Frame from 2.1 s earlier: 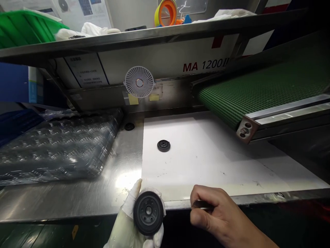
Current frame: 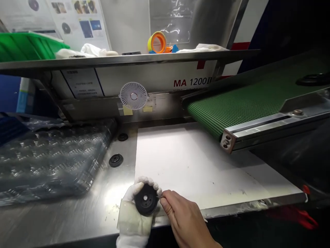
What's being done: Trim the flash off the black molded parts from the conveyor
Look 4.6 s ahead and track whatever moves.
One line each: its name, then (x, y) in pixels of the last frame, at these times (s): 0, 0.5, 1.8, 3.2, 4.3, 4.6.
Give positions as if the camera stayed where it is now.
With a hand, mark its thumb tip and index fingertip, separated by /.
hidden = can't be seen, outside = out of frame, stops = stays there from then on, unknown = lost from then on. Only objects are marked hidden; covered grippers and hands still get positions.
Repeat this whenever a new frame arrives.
black molded disc: (146, 199) (144, 196) (143, 204) (143, 206) (112, 215) (115, 223)
white utility knife: (178, 207) (174, 220) (172, 232) (175, 231) (146, 235) (148, 225)
left hand: (145, 182)/(145, 180) (140, 178)/(139, 175) (138, 184)/(137, 179) (141, 189)/(147, 177) (115, 191)/(116, 184) (114, 195)/(116, 187)
right hand: (164, 197)/(166, 209) (156, 208)/(158, 219) (153, 221)/(155, 232) (155, 217)/(157, 229) (127, 233)/(142, 242) (144, 222)/(143, 230)

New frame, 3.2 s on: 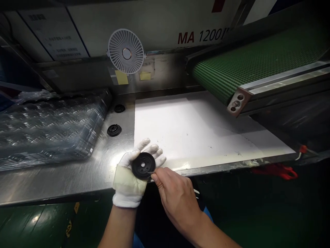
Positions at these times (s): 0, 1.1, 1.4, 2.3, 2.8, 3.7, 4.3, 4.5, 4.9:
black molded disc: (143, 165) (113, 173) (117, 178) (146, 164) (147, 162) (147, 161) (149, 159) (150, 160) (148, 164)
white utility knife: (174, 183) (147, 186) (149, 179) (180, 176) (178, 181) (179, 181) (178, 181) (181, 179) (181, 179)
left hand: (141, 151)/(147, 141) (114, 153)/(115, 147) (113, 156)/(115, 150) (139, 146)/(140, 141) (141, 147)/(145, 138) (142, 145)/(141, 137) (145, 142)/(144, 137) (147, 146)/(150, 136) (146, 144)/(148, 140)
right hand: (156, 173)/(157, 182) (129, 185)/(144, 191) (145, 177)/(144, 183) (165, 167)/(165, 176) (161, 171)/(160, 179) (160, 172)/(159, 180) (161, 171)/(161, 179) (164, 171)/(162, 178) (166, 168)/(167, 177)

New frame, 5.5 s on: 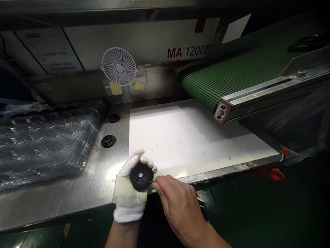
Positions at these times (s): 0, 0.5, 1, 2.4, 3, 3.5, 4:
black molded disc: (141, 176) (140, 175) (138, 174) (143, 175) (147, 174) (141, 175) (144, 182)
white utility knife: (174, 192) (173, 192) (164, 196) (174, 194) (198, 180) (200, 176) (211, 186)
left hand: (139, 157)/(141, 152) (136, 156)/(138, 152) (134, 156)/(133, 152) (134, 158)/(137, 153) (136, 162)/(140, 149) (132, 160)/(147, 158) (136, 164)/(151, 165)
right hand: (158, 182)/(161, 192) (155, 183)/(156, 193) (153, 196)/(157, 197) (158, 192)/(158, 194) (179, 189)/(193, 187) (202, 161)/(196, 152) (175, 178)/(174, 174)

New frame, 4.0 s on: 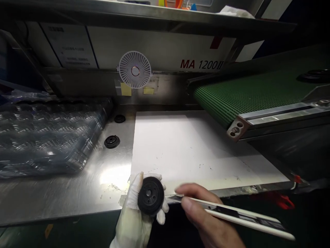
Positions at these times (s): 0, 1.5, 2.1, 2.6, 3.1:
black molded disc: (151, 195) (156, 204) (155, 195) (158, 198) (159, 201)
white utility knife: (229, 213) (203, 205) (208, 204) (208, 210) (206, 211)
left hand: (144, 173)/(158, 176) (149, 181)/(165, 188) (161, 195)/(159, 190) (165, 196)/(159, 192) (163, 198)/(158, 194)
right hand: (188, 196)/(184, 190) (172, 198)/(172, 203) (186, 196)/(183, 194) (182, 201)/(181, 201) (183, 205)/(181, 204)

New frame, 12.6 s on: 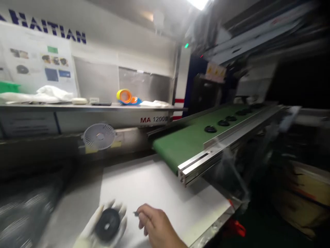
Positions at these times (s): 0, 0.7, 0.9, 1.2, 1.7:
white utility knife: (138, 214) (125, 224) (133, 234) (129, 245) (131, 239)
black molded disc: (107, 225) (106, 229) (105, 226) (101, 226) (104, 232)
left hand: (111, 210)/(111, 200) (105, 209)/(108, 206) (103, 209)/(105, 205) (96, 211)/(98, 206) (102, 209)/(103, 205)
right hand: (141, 214)/(137, 221) (123, 223)/(125, 237) (120, 227)/(122, 241) (113, 235)/outside (120, 232)/(120, 246)

